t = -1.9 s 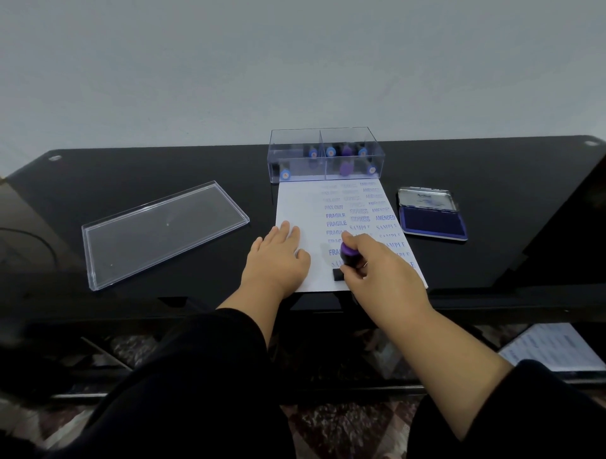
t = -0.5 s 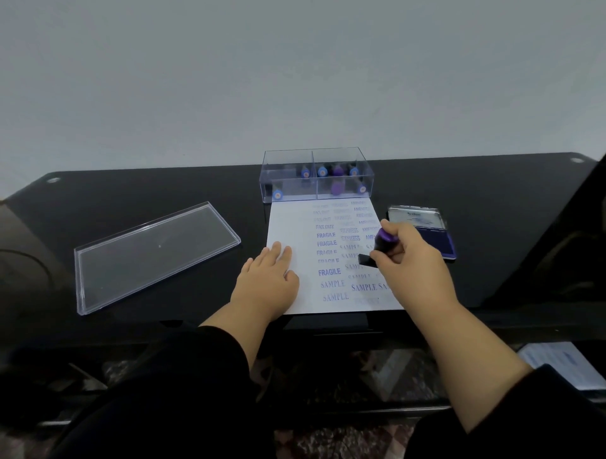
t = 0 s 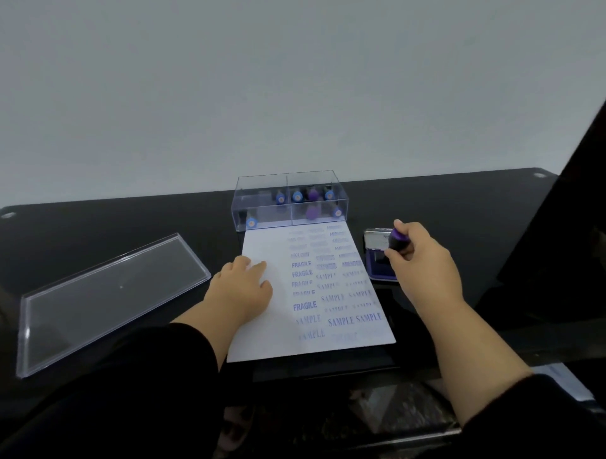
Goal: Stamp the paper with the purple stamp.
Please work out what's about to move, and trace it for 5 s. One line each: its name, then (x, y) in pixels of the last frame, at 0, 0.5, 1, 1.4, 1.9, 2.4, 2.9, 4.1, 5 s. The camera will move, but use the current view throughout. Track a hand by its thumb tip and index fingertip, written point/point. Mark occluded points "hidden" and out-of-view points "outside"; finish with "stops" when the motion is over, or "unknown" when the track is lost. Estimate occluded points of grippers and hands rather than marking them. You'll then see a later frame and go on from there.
purple-handled rubber stamp: (398, 243) (395, 246) (396, 246) (395, 246) (369, 233) (292, 207) (275, 219) (296, 206) (294, 209)
left hand: (266, 275)/(262, 255) (265, 270)/(261, 248) (266, 269)/(261, 246) (267, 269)/(260, 246) (264, 268)/(250, 245) stops
right hand: (389, 249)/(393, 222) (393, 251)/(393, 227) (392, 251)/(395, 227) (394, 250)/(397, 226) (365, 234)/(367, 212) (287, 210)/(287, 191) (272, 220)/(270, 204) (290, 208)/(292, 197) (290, 211)/(289, 193)

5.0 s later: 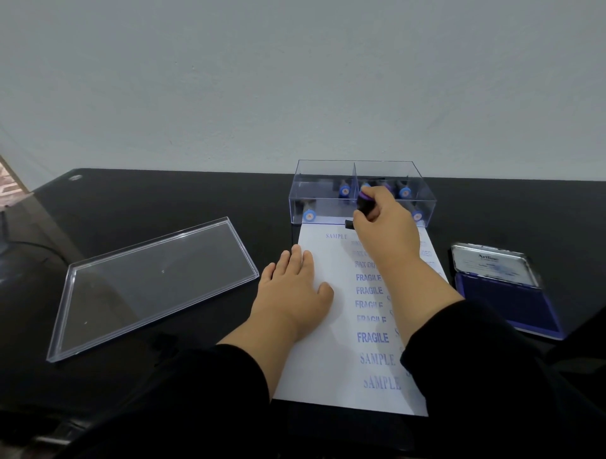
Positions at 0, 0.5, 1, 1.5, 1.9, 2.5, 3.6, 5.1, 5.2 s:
purple-handled rubber stamp: (365, 206) (363, 206) (387, 209) (491, 253) (510, 275) (508, 277) (378, 205) (338, 226) (338, 225)
right hand: (360, 208)/(360, 185) (359, 210)/(356, 184) (382, 214)/(382, 188) (487, 256)/(491, 232) (505, 280)/(510, 257) (508, 283)/(508, 260) (372, 208)/(373, 189) (334, 227)/(335, 210) (334, 228)/(334, 210)

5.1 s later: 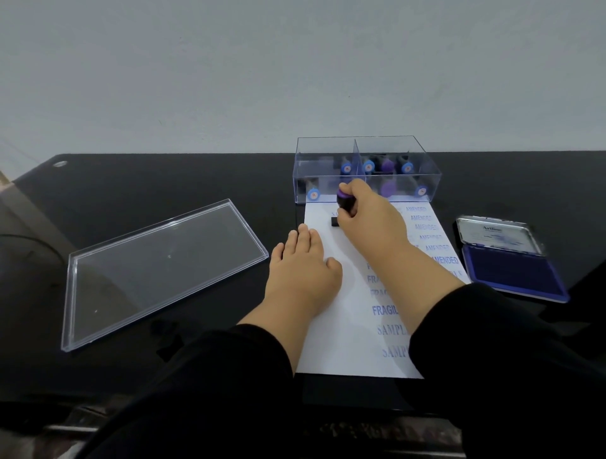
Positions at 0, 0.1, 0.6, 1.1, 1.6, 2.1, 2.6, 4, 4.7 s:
purple-handled rubber stamp: (346, 203) (346, 203) (361, 192) (381, 185) (376, 186) (374, 186) (461, 211) (523, 251) (483, 230)
left hand: (325, 251)/(310, 221) (324, 252)/(311, 221) (324, 253)/(310, 222) (326, 251)/(311, 221) (326, 252)/(311, 221) (326, 251)/(310, 222) (325, 252)/(309, 222) (324, 267)/(310, 234) (326, 266)/(310, 232)
right hand: (341, 205)/(342, 187) (341, 205)/(340, 187) (354, 196)/(355, 179) (374, 189)/(379, 170) (369, 191)/(373, 170) (367, 190)/(370, 168) (453, 216)/(458, 192) (519, 256)/(524, 236) (480, 234)/(485, 219)

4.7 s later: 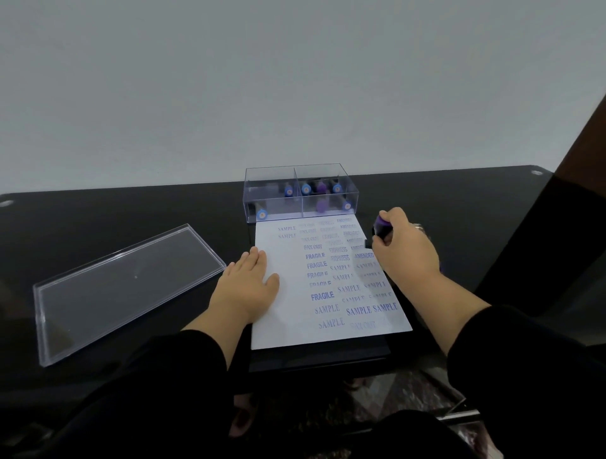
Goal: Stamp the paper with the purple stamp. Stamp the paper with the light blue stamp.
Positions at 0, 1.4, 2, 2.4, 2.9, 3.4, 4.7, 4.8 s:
purple-handled rubber stamp: (381, 230) (285, 227) (286, 228) (288, 224) (313, 210) (309, 210) (269, 173) (269, 175)
left hand: (273, 271)/(259, 245) (271, 270)/(259, 244) (270, 270)/(259, 243) (270, 269)/(259, 243) (270, 268)/(259, 243) (271, 271)/(258, 245) (244, 190)/(243, 179) (245, 190)/(242, 179)
right hand: (379, 233)/(381, 222) (284, 231)/(282, 217) (284, 232)/(281, 219) (286, 228)/(284, 214) (308, 215)/(311, 197) (304, 218)/(308, 199) (264, 175)/(261, 169) (265, 180)/(262, 173)

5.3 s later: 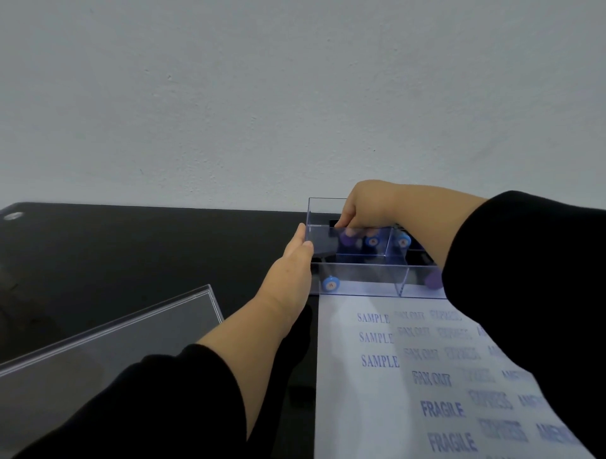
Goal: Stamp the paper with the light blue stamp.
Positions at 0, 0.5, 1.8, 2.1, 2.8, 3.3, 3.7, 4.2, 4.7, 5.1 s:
light blue-topped rubber stamp: (329, 276) (329, 276) (346, 252) (394, 239) outside outside outside outside (546, 371) (420, 351)
left hand: (307, 240)/(305, 220) (311, 240)/(309, 220) (305, 242)/(300, 223) (327, 263)/(295, 249) (357, 448)/(345, 373) outside/(347, 382) outside/(345, 380) outside/(339, 379) outside/(332, 373) (357, 457)/(332, 371)
right hand: (347, 234)/(336, 230) (340, 212)/(333, 202) (345, 260)/(330, 252) (397, 252)/(380, 241) outside outside outside outside (539, 370)/(524, 307) (410, 348)/(414, 322)

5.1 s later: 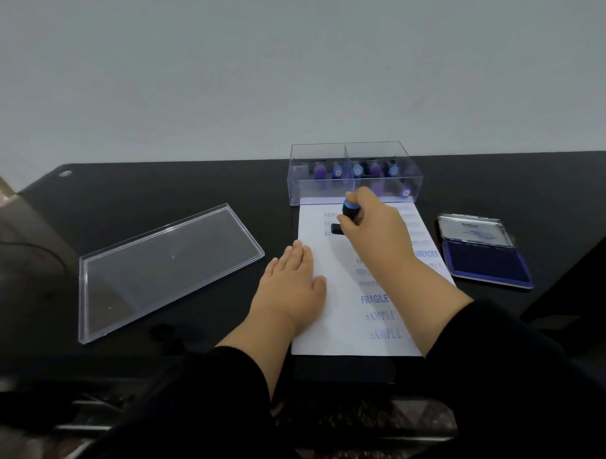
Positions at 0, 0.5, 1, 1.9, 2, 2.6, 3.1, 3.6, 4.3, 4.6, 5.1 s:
light blue-topped rubber stamp: (349, 212) (338, 224) (340, 224) (376, 211) (378, 210) (377, 208) (383, 207) (449, 213) (488, 240) (489, 241) (485, 232)
right hand: (343, 210)/(347, 199) (333, 224)/(332, 211) (334, 223)/(336, 211) (368, 210)/(375, 194) (369, 209)/(376, 193) (368, 208)/(375, 192) (375, 207)/(382, 191) (440, 214)/(446, 197) (486, 244)/(487, 226) (484, 248)/(489, 224) (478, 237)/(484, 215)

